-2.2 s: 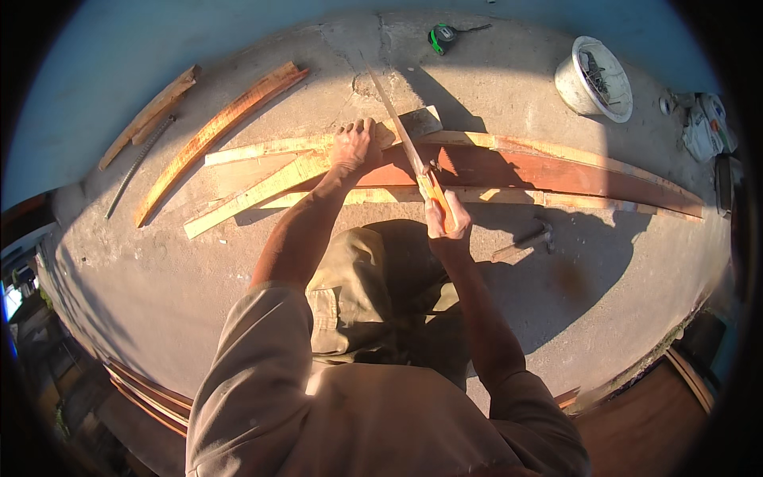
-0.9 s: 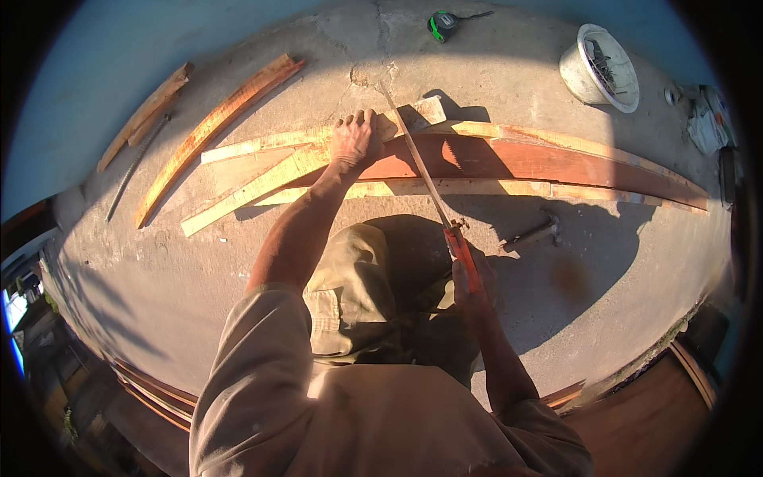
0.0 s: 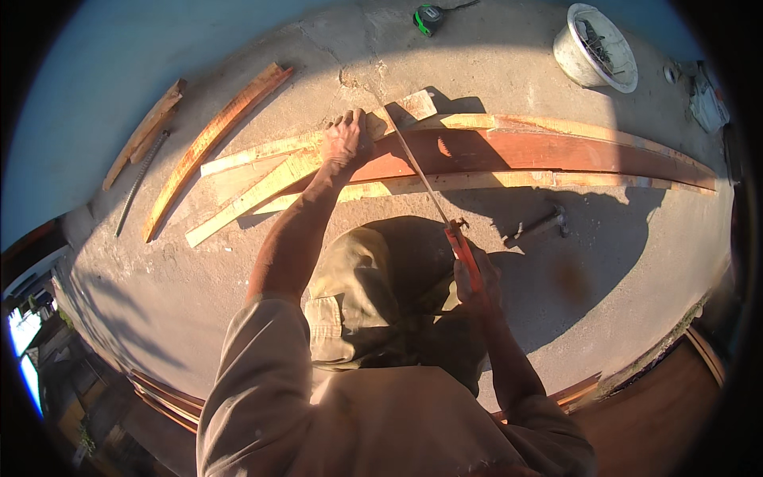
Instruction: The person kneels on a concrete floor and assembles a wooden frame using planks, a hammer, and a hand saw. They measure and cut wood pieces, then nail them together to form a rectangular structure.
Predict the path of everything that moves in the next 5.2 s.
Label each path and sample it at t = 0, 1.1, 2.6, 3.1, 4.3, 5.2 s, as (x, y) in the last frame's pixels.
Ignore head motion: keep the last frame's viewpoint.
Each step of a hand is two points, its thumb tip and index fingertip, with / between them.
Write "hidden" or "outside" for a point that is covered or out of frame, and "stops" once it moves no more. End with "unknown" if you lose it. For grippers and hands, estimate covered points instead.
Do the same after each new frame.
hand saw with orange handle: (429, 191) (420, 186) (401, 178) stops
small wooden block: hidden hidden (419, 65) (470, 83) (508, 151) (508, 151)
claw hammer: (538, 227) (538, 227) (538, 227) (538, 227) (538, 227) (488, 187)
left hand: (372, 139)/(358, 117) (368, 124)/(351, 105) (368, 118)/(358, 116) (365, 124)/(352, 123) (366, 126)/(354, 125) (376, 125)/(362, 117)
right hand: (457, 265)/(461, 245) (453, 250)/(458, 232) (448, 73)/(476, 60) (462, 80)/(501, 79) (534, 140)/(558, 131) (486, 197)/(490, 173)

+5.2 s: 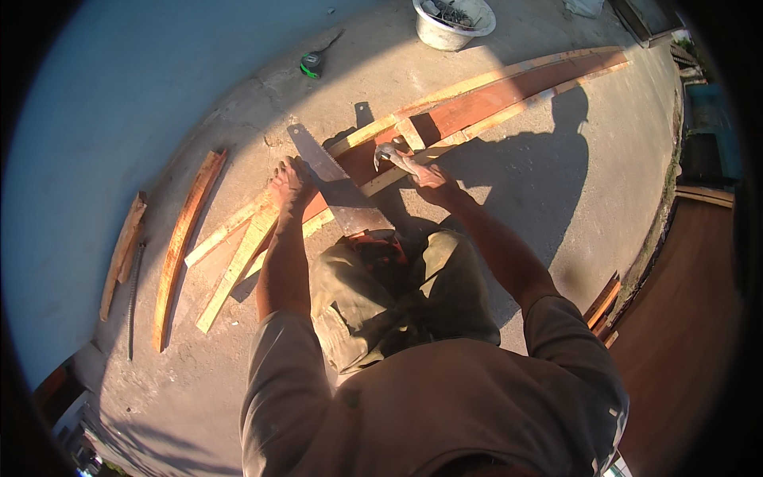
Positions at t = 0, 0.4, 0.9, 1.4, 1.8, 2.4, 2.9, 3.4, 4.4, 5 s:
claw hammer: (405, 165) (400, 163) (493, 135) (419, 173) (399, 164) (412, 162) (407, 160) (408, 157) (409, 150) (427, 129)
right hand: (417, 178)/(410, 158) (420, 180)/(414, 158) (465, 162)/(470, 142) (413, 191)/(406, 184) (413, 176)/(394, 153) (427, 181)/(410, 157) (424, 176)/(406, 153) (425, 173)/(408, 152) (427, 169)/(402, 146) (443, 145)/(441, 129)

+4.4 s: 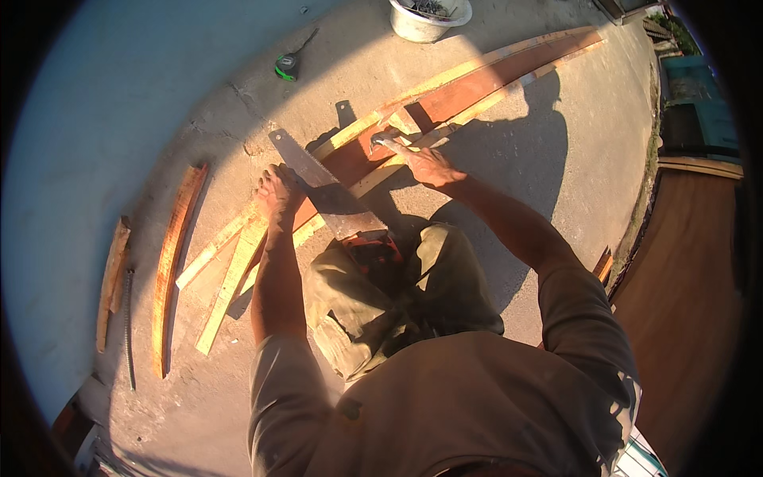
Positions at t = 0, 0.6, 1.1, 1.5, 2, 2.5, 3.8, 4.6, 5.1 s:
hand saw with orange handle: (334, 199) (334, 199) (334, 199) (334, 199) (334, 199) (334, 199) (337, 202) (518, 190) (532, 175)
pale wooden plank: (252, 242) (250, 243) (251, 238) (248, 239) (252, 238) (252, 240) (246, 237) (270, 331) (308, 411)
claw hammer: (397, 148) (416, 124) (426, 126) (399, 152) (406, 146) (429, 130) (476, 195) (476, 195) (490, 199)
left hand: (290, 174)/(278, 175) (290, 172)/(279, 174) (290, 171)/(279, 173) (288, 174)/(275, 174) (289, 170)/(279, 172) (291, 171)/(281, 173) (268, 224)/(244, 209) (281, 317)/(264, 317) (327, 388)/(302, 381)
right hand: (415, 164)/(388, 143) (430, 139)/(426, 122) (430, 136)/(429, 125) (406, 161)/(387, 146) (418, 154)/(398, 138) (433, 143)/(434, 133) (393, 245)/(392, 234) (481, 229)/(492, 224) (499, 226)/(503, 219)

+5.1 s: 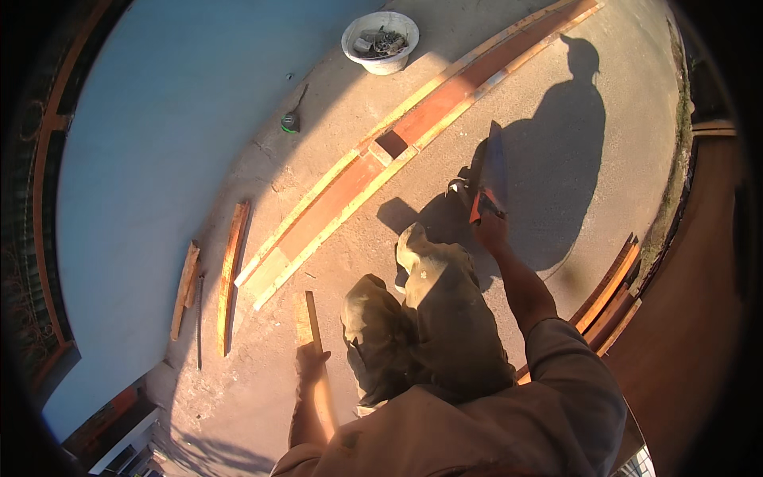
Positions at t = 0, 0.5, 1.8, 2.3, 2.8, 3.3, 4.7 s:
hand saw with orange handle: (492, 173) (635, 274) (677, 59) (643, 67) (618, 70) (616, 58) (599, 56)
pale wooden plank: (315, 370) (338, 425) outside (576, 71) (562, 76) (567, 75) (567, 66)
claw hammer: (467, 199) (611, 287) (686, 93) (656, 98) (616, 102) (623, 91) (598, 71)
left hand: (330, 353)/(314, 347) (353, 408)/(335, 395) outside (569, 56)/(561, 67) (542, 57)/(538, 70) (542, 53)/(544, 71) (540, 50)/(552, 54)
right hand: (479, 223)/(485, 216) (612, 297)/(616, 299) (695, 103)/(688, 94) (666, 110)/(671, 113) (624, 114)/(628, 111) (633, 100)/(634, 95) (580, 74)/(580, 83)

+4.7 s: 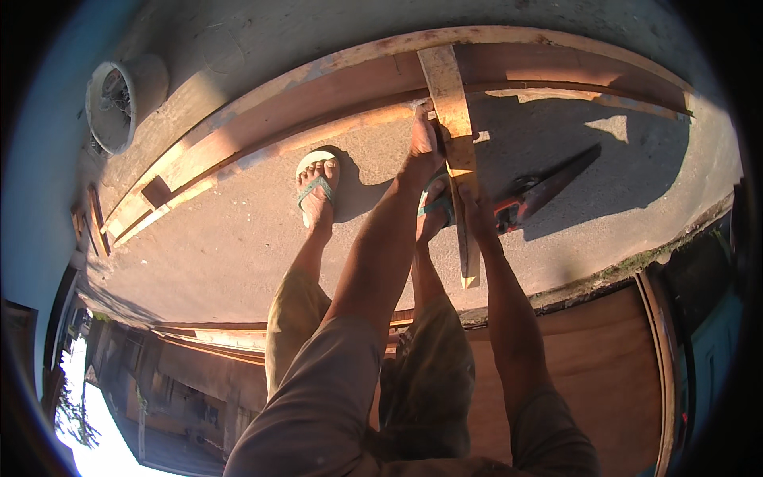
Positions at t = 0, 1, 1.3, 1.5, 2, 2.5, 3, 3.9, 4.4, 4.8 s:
hand saw with orange handle: (548, 188) (549, 186) (556, 188) (552, 192) (557, 187) (561, 165) (299, 139) (324, 128) (309, 129) (341, 135)
pale wooden plank: (459, 155) (214, 112) (263, 105) (254, 95) (269, 86) (258, 165) (263, 158) (254, 150) (259, 151) (259, 145)
left hand: (428, 101)/(462, 113) (199, 102)/(204, 105) (258, 99)/(259, 99) (244, 80)/(254, 82) (267, 70)/(257, 79) (263, 100)/(262, 98) (272, 91)/(269, 97) (269, 79)/(266, 87) (288, 82)/(269, 84) (295, 89)/(270, 80)
right hand: (463, 186)/(462, 186) (482, 217)/(501, 210) (485, 209)/(504, 204) (492, 204)/(510, 201) (502, 204)/(518, 201) (520, 273)/(535, 260) (371, 217)/(382, 172) (398, 182)/(402, 156) (379, 167)/(384, 146) (419, 193)/(424, 173)

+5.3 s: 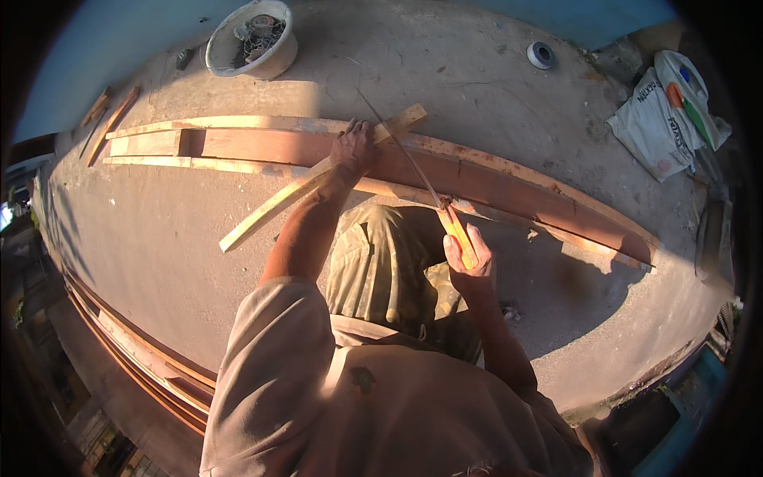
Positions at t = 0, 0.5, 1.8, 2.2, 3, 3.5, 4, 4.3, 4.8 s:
hand saw with orange handle: (420, 173) (403, 161) (413, 177) (429, 219) (397, 158) (402, 164) (406, 176) (386, 120) (385, 115)
right hand: (449, 238)/(460, 224) (425, 222)/(435, 223) (437, 235)/(445, 224) (439, 262)/(445, 251) (415, 221)/(424, 208) (431, 239)/(436, 228) (432, 246)/(438, 232) (411, 183)/(419, 181) (405, 172)/(414, 175)

